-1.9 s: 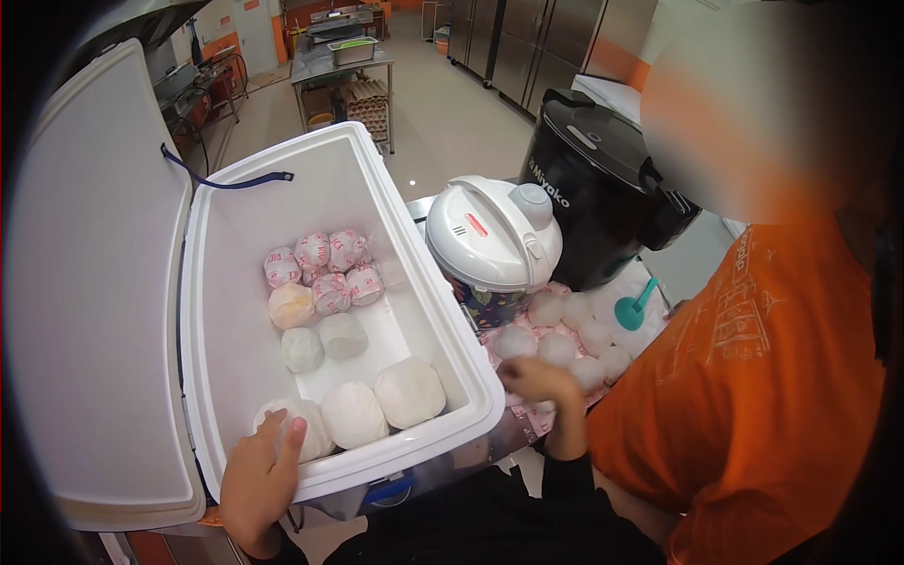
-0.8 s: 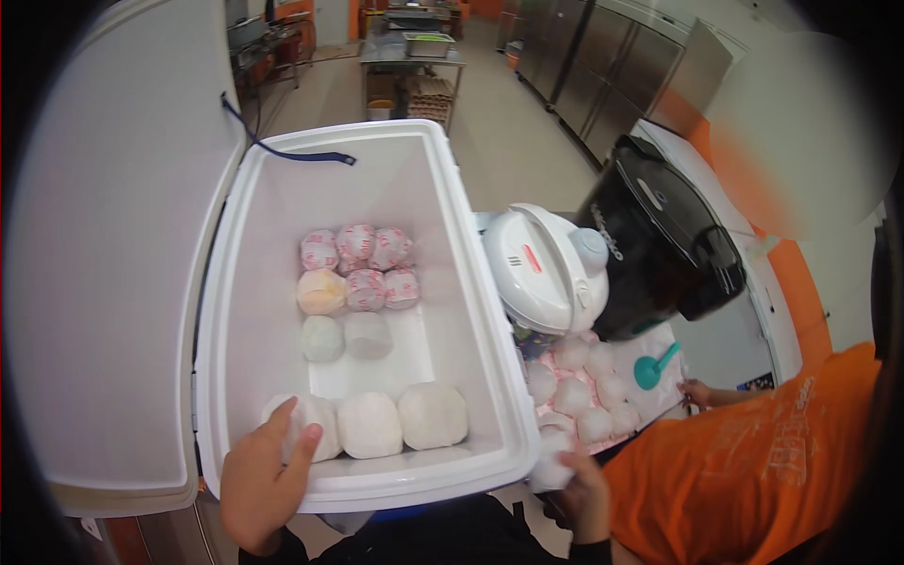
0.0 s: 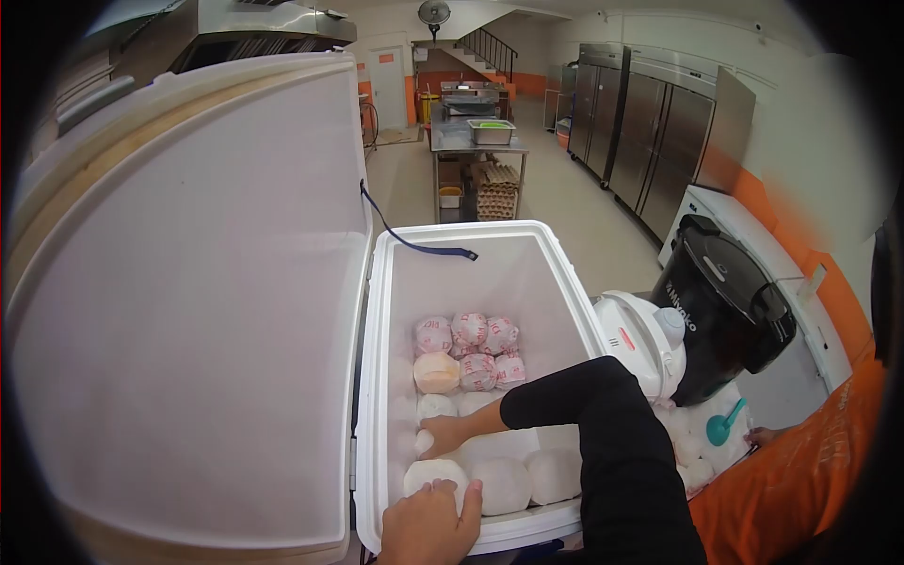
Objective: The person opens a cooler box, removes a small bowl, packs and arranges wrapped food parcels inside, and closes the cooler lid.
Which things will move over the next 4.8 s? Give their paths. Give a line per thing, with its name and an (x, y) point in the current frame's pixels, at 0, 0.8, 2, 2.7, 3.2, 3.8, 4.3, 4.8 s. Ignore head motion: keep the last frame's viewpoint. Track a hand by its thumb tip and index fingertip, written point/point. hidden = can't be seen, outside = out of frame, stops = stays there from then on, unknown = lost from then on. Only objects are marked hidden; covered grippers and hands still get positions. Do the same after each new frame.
white wrapped parcel: (425, 441) (443, 449) stops
white wrapped parcel: hidden hidden (695, 430) (480, 426) (477, 452) (487, 448) stops
left hand: (479, 488)/(458, 496) (483, 488)/(466, 494) (493, 490)/(468, 501) (482, 485)/(462, 495) (484, 483)/(463, 481) (487, 483)/(472, 486) (500, 493)/(474, 498) (501, 490)/(478, 498)
right hand: (423, 463)/(422, 432) (442, 411)/(464, 406) (722, 418)/(685, 410) (491, 447)/(461, 417) (491, 472)/(461, 447) (651, 355)/(646, 366) (586, 483)/(584, 439) (609, 492)/(611, 463)

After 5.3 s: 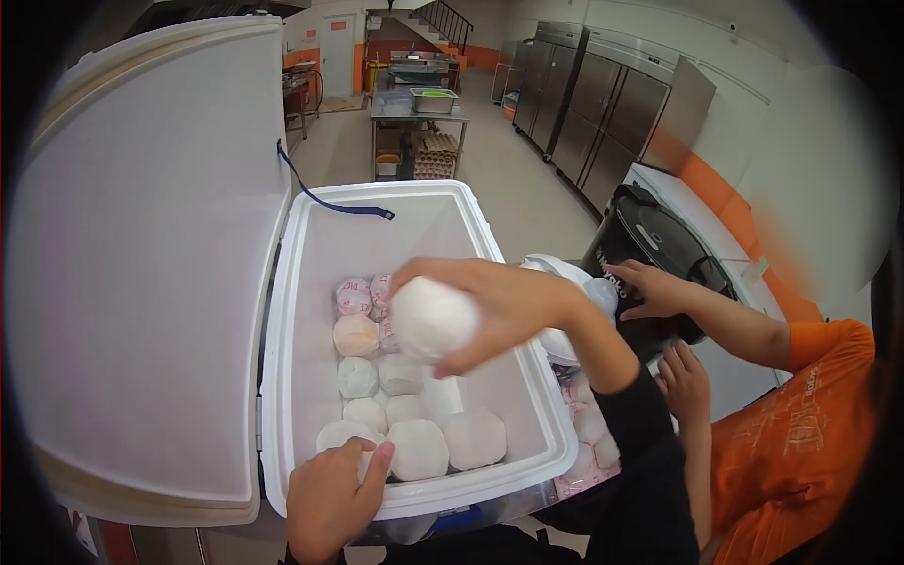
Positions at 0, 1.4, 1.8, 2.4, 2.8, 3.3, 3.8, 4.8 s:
white wrapped parcel: (432, 318) (445, 402) stops
white wrapped parcel: (579, 457) (579, 457) (567, 458) (474, 314) (364, 414) stops
white wrapped parcel: (557, 414) (557, 414) (557, 414) hidden hidden hidden (558, 408) (397, 381)
left hand: (383, 448)/(367, 456) (396, 448)/(383, 458) (400, 450)/(385, 459) (386, 449)/(377, 473) (379, 451)/(369, 465) (380, 450)/(373, 461) (388, 452)/(382, 467) (380, 455)/(366, 475)
right hand: (452, 381)/(397, 293) (584, 448)/(589, 421) (558, 480)/(573, 441) (479, 369)/(461, 286) (353, 420)/(338, 408) (365, 405)/(365, 405) (555, 433)/(567, 398) (379, 389)/(397, 355)

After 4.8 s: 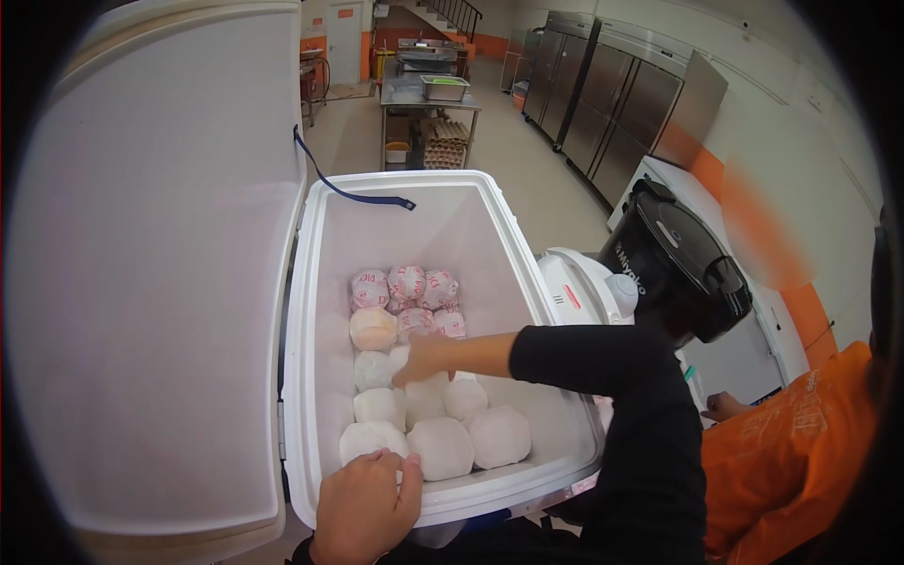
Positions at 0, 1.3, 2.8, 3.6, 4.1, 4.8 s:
white wrapped parcel: (421, 379) hidden (425, 402) stops
white wrapped parcel: hidden hidden (620, 443) (654, 361) (461, 392) (470, 400)
left hand: (416, 463)/(398, 482) (407, 466)/(398, 473) (476, 511)/(473, 469) (405, 470)/(394, 446) (410, 479)/(401, 457) (412, 484)/(403, 453)
right hand: (402, 387)/(418, 350) (477, 341)/(437, 297) (620, 478)/(640, 452) (647, 405)/(643, 311) (486, 400)/(441, 373) (479, 413)/(438, 378)

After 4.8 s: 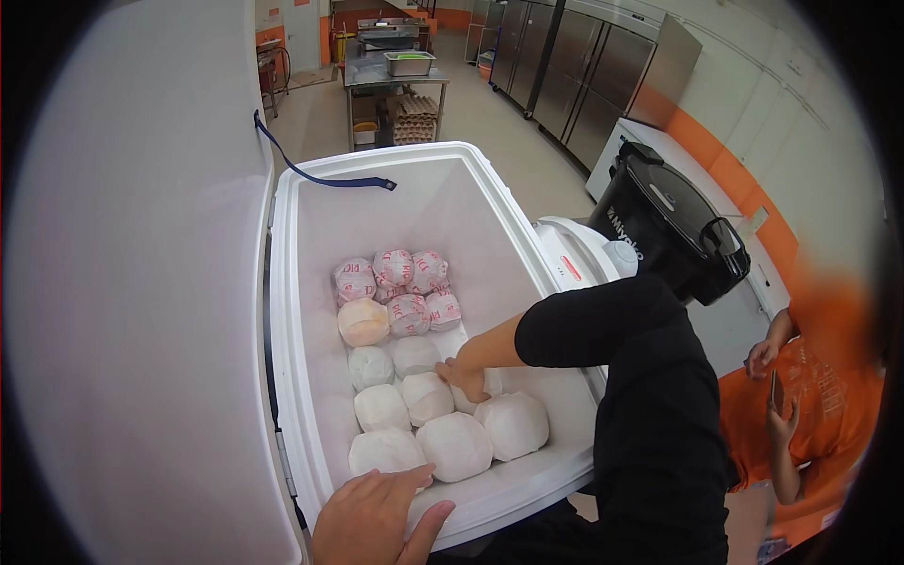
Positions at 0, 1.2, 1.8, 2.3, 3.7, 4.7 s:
white wrapped parcel: hidden (614, 383) (380, 363) (371, 406) (378, 407) (378, 407)
white wrapped parcel: (660, 404) (660, 404) hidden hidden (670, 366) (432, 398)
left hand: (445, 509)/(428, 475) (472, 510)/(463, 487) (457, 517)/(447, 509) (452, 515)/(440, 503) (459, 507)/(453, 481) (453, 514)/(442, 485)
right hand: (487, 400)/(438, 367) (604, 380)/(618, 373) (359, 385)/(373, 342) (373, 431)/(383, 390) (691, 371)/(658, 333) (443, 410)/(402, 381)

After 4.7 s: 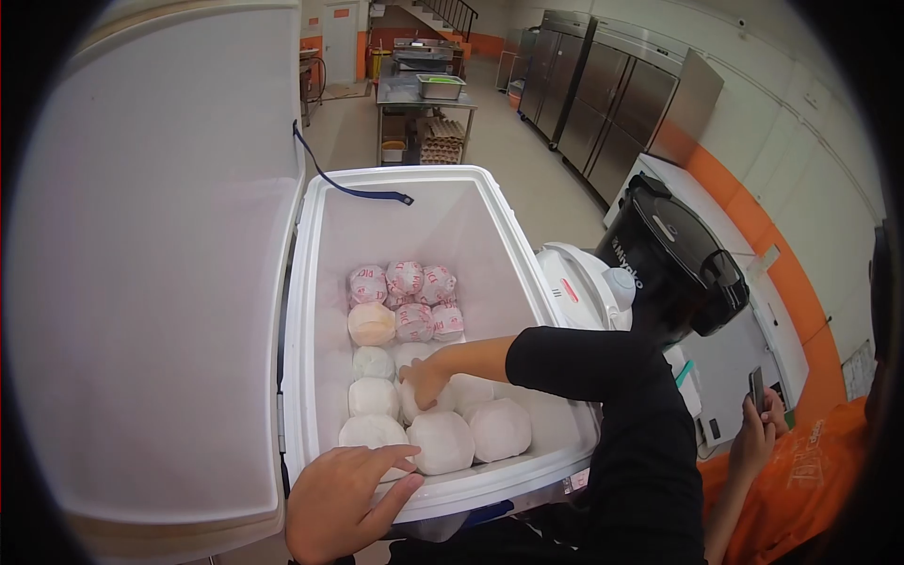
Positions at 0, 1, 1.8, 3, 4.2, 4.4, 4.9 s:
white wrapped parcel: hidden (647, 427) (531, 298) (475, 386) stops
white wrapped parcel: (648, 390) (648, 390) (648, 390) (648, 390) (525, 298) (374, 341) hidden
left hand: (421, 480)/(415, 456) (434, 476)/(431, 452) (416, 473)/(410, 448) (418, 477)/(419, 451) (400, 453)/(402, 430) (392, 456)/(396, 431) (394, 465)/(397, 447)
right hand: (434, 409)/(400, 380) (628, 442)/(655, 416) (522, 323)/(510, 289) (592, 329)/(567, 337) (525, 271)/(498, 281) (364, 354)/(369, 334) (395, 379)/(389, 360)

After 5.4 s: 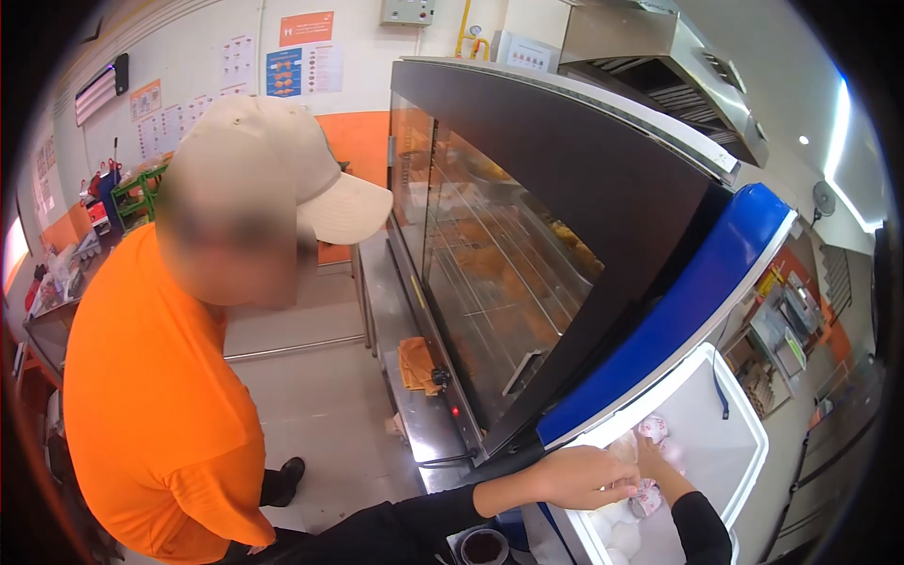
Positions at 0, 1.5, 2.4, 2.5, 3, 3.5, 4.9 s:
pale orange wrapped parcel: hidden hidden hidden hidden (658, 495) (665, 485) (621, 481)
left hand: (631, 489)/(628, 487) (621, 486)/(613, 491) (623, 486)/(615, 486) (622, 490)/(620, 490) (643, 482)/(650, 476) unknown
right hand: (616, 469)/(636, 431) (642, 499)/(651, 477) (659, 501)/(659, 490) (659, 490)/(656, 480) (636, 503)/(637, 501) (644, 491)/(647, 485) (603, 471)/(616, 473)

